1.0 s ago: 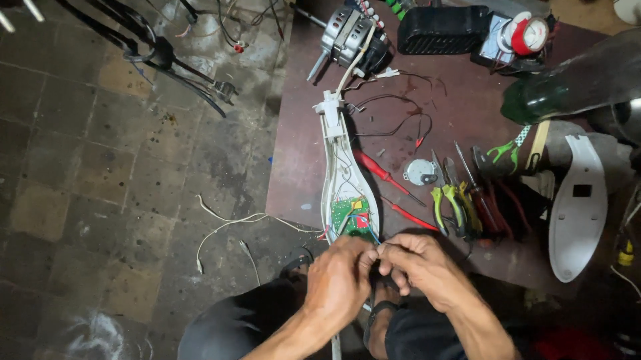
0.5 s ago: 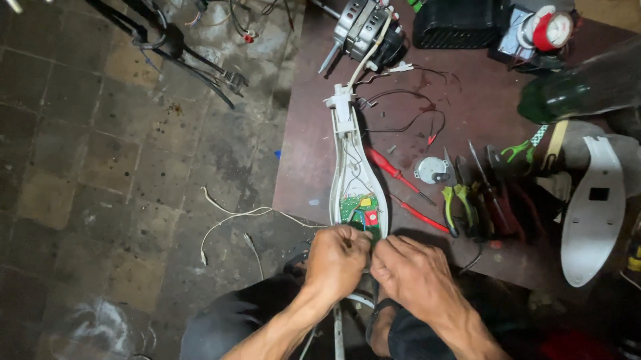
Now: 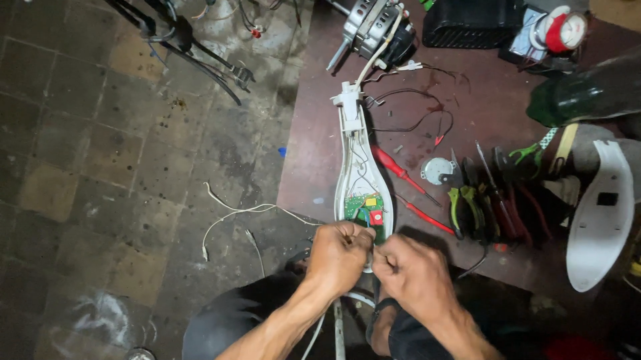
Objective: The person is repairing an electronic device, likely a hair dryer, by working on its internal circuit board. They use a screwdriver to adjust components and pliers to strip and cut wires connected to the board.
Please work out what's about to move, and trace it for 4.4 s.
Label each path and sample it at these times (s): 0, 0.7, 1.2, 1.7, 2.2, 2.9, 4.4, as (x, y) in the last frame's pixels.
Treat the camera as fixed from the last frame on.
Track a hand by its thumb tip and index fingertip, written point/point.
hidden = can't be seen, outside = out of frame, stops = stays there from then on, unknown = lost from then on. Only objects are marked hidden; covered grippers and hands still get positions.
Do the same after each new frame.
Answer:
thin blue circuit board wire: (368, 225) (372, 225) (371, 228) (374, 241) (377, 239) (379, 234) (379, 217)
white power cord: (317, 332) (319, 325) (326, 321) (330, 314) (331, 312) (328, 312) (338, 309)
left hand: (370, 232)/(375, 246) (375, 231)/(378, 244) (375, 234)/(374, 249) (374, 231)/(378, 236) (375, 230)/(379, 240) (367, 241)/(373, 254) (368, 222)/(376, 226)
right hand: (381, 255)/(386, 266) (377, 251)/(377, 257) (377, 257)/(384, 262) (370, 256)/(377, 257) (373, 252)/(370, 258) (376, 248)/(375, 258) (407, 248)/(405, 250)

